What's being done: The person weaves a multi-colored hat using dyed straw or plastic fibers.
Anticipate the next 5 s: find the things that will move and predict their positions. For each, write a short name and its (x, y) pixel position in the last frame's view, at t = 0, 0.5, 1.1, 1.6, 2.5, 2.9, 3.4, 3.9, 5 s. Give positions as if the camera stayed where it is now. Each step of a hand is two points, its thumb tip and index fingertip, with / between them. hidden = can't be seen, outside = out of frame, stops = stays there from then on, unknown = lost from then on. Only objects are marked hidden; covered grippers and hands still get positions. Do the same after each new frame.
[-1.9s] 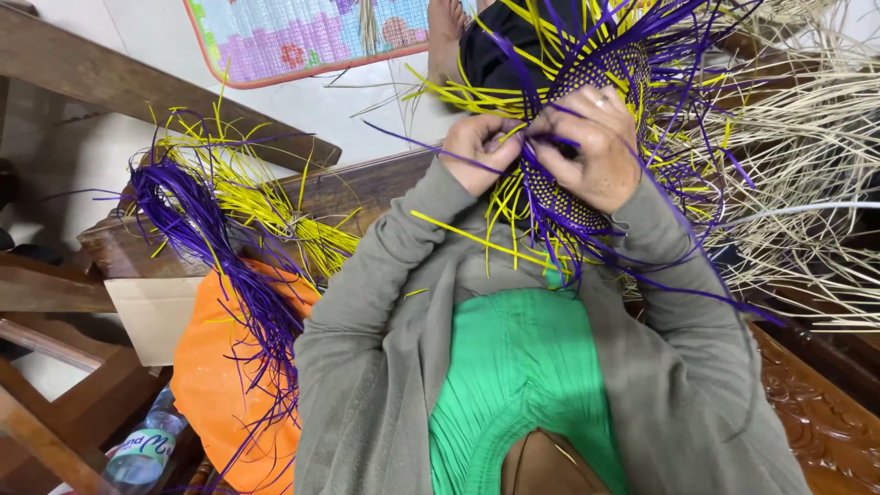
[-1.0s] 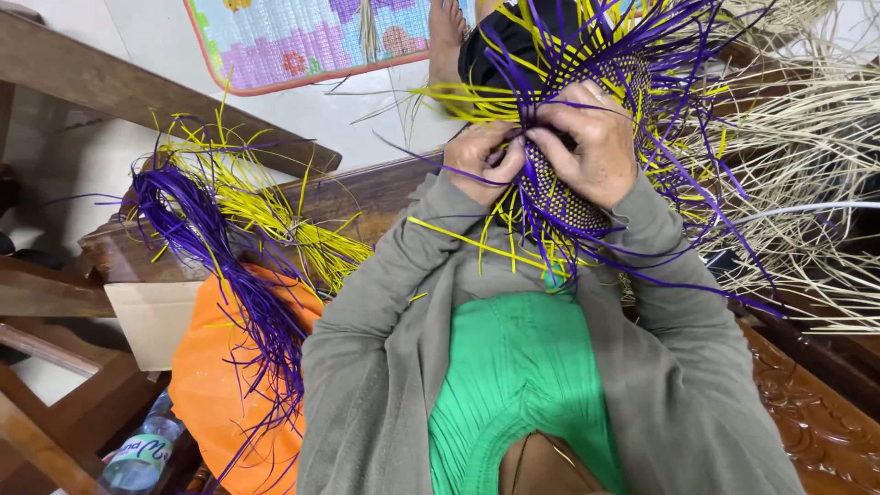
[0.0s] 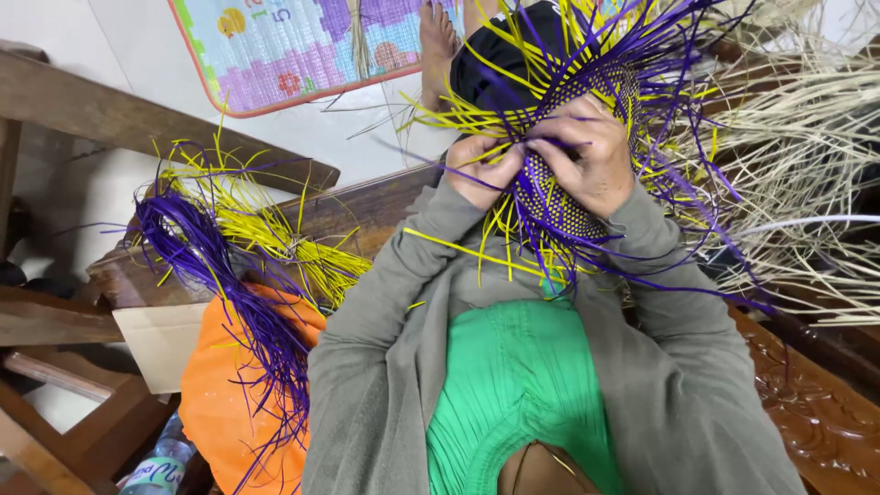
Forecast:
purple and yellow woven hat: (588, 148) (612, 147) (603, 139) (584, 148) (594, 139) (575, 144) (614, 147) stops
left hand: (521, 154)/(526, 142) (540, 137)/(534, 126) (527, 131)/(524, 130) (517, 141)/(512, 149) (525, 131)/(527, 126) (505, 132)/(507, 130) (533, 144)/(529, 140) (547, 167)/(551, 157) (544, 156)/(536, 142)
right hand: (534, 143)/(536, 133) (583, 176)/(570, 160) (569, 162)/(578, 146) (729, 130)/(753, 118) outside (778, 157)/(835, 142) (531, 199)/(533, 185) (529, 203)/(541, 190) (562, 156)/(564, 142)

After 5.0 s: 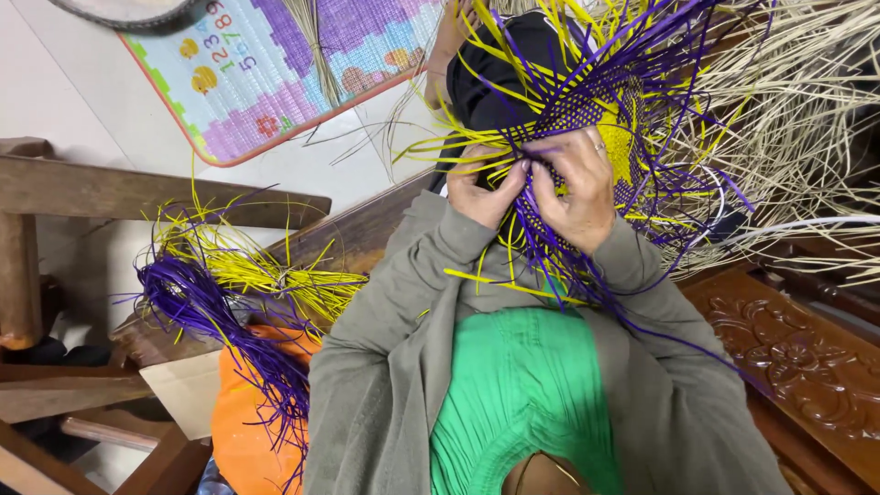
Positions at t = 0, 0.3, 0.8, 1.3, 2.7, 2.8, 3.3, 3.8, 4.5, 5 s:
left hand: (523, 164)/(513, 152) (516, 167)/(513, 153) (521, 168)/(524, 147) (517, 155)/(511, 151) (513, 154)/(520, 133) (515, 156)/(517, 135) (511, 155)/(516, 136) (495, 154)/(495, 141) (512, 159)/(506, 147) (503, 152)/(507, 153)
right hand: (537, 164)/(535, 151) (528, 167)/(531, 144) (549, 145)/(553, 139) (555, 153)/(565, 146) (474, 220)/(495, 209) (496, 185)/(520, 179) (525, 248)/(509, 225) (534, 161)/(530, 145) (520, 151)/(523, 138) (520, 153)/(521, 140)

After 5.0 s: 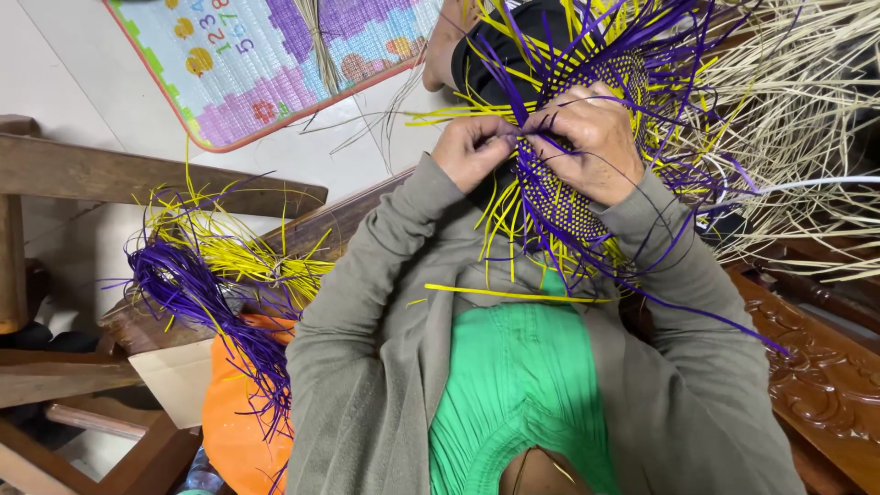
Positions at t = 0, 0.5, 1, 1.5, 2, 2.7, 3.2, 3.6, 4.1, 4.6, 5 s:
left hand: (509, 143)/(513, 143) (511, 145)/(512, 143) (517, 150)/(514, 150) (516, 149)/(510, 136) (514, 142)/(515, 136) (528, 150)/(520, 140) (523, 150)/(522, 133) (524, 142)/(525, 139) (524, 149)/(524, 132) (509, 135)/(510, 152) (519, 144)/(510, 150)
right hand: (528, 144)/(531, 129) (527, 145)/(533, 133) (531, 148)/(528, 133) (532, 139)/(537, 127) (539, 151)/(539, 137) (534, 137)/(543, 126) (541, 143)/(544, 132) (555, 170)/(548, 160) (541, 140)/(536, 123) (513, 198)/(504, 181) (495, 194)/(489, 181)

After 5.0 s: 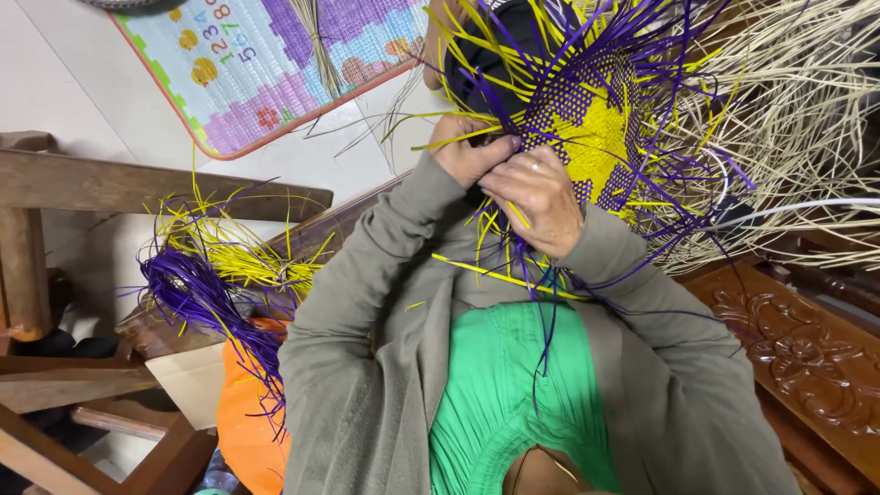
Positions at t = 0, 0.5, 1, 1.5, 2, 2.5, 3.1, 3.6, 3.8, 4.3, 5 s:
left hand: (513, 145)/(504, 151) (501, 151)/(520, 131) (502, 149)/(508, 141) (507, 149)/(502, 152) (499, 142)/(502, 139) (511, 143)/(511, 136) (507, 141)/(504, 132) (520, 140)/(515, 134) (513, 140)/(508, 138) (509, 146)/(509, 127) (515, 134)/(518, 137)
right hand: (490, 196)/(483, 184) (545, 156)/(535, 137) (533, 162)/(532, 133) (522, 145)/(520, 134) (520, 147)/(520, 131) (524, 135)/(514, 124) (525, 135)/(522, 122) (516, 123)/(514, 114) (528, 125)/(530, 115) (525, 138)/(524, 126) (546, 170)/(543, 160)

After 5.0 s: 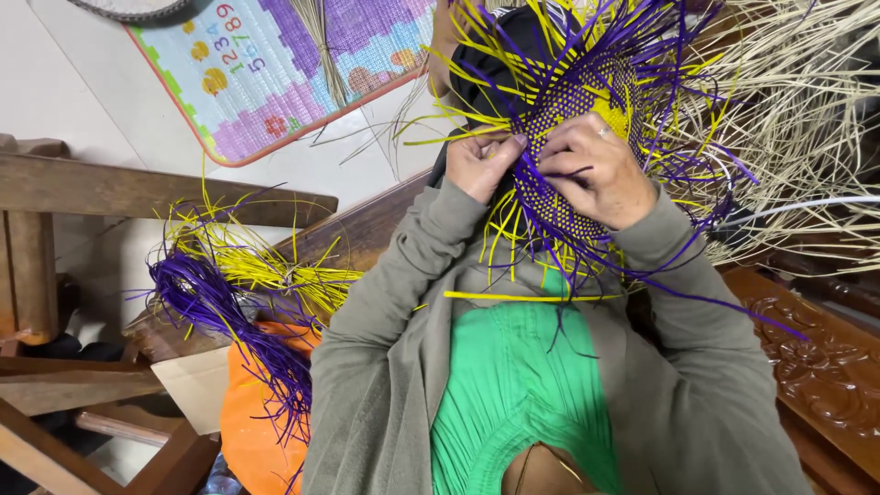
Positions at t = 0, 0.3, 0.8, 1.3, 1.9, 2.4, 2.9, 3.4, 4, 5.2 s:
left hand: (518, 140)/(521, 143) (523, 149)/(517, 137) (518, 142)/(510, 131) (502, 146)/(494, 144) (492, 147)/(499, 151) (506, 150)/(494, 162) (501, 146)/(512, 139) (504, 145)/(498, 145) (506, 142)/(507, 140) (515, 139)/(505, 142)
right hand: (548, 174)/(545, 164) (541, 154)/(533, 136) (544, 143)/(547, 136) (510, 198)/(496, 172) (534, 160)/(527, 138) (514, 145)/(523, 133) (521, 161)/(517, 147) (517, 140)/(520, 128) (535, 165)/(529, 154) (540, 171)/(535, 161)

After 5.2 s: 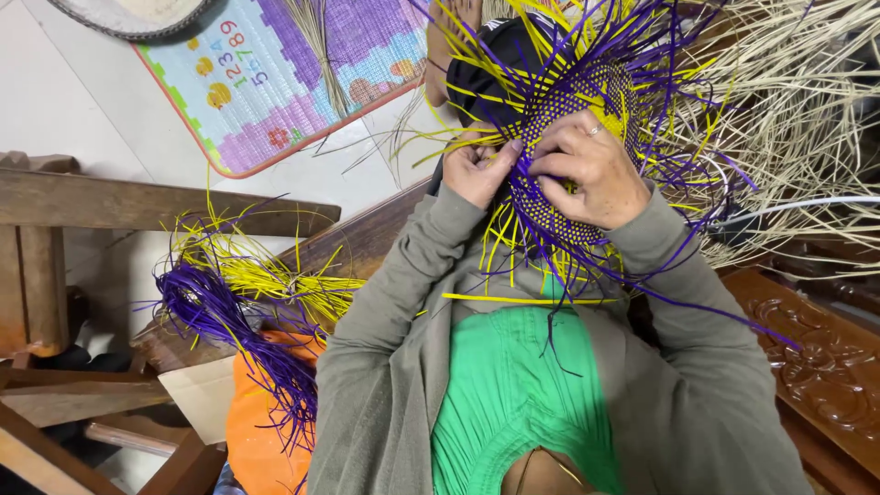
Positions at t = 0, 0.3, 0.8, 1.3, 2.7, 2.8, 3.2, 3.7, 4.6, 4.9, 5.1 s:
purple and yellow woven hat: (577, 148) (583, 157) (579, 147) (595, 141) (592, 148) (598, 146) (601, 140) (589, 142) (572, 141) (541, 153) (534, 162)
left hand: (517, 147)/(508, 151) (515, 153)/(507, 142) (494, 142)/(488, 142) (488, 133)/(484, 140) (489, 148)/(493, 143) (496, 145)/(498, 138) (498, 141)/(505, 134) (485, 138)/(487, 145) (484, 144)/(487, 146) (468, 143)/(470, 140) (462, 145)/(466, 143)
right hand: (542, 178)/(536, 169) (536, 154)/(533, 135) (539, 144)/(539, 138) (505, 195)/(499, 178) (540, 153)/(538, 146) (539, 156)/(536, 148) (545, 154)/(540, 146) (539, 155)/(537, 146) (520, 146)/(516, 137) (511, 147)/(506, 135) (496, 162)/(489, 143)

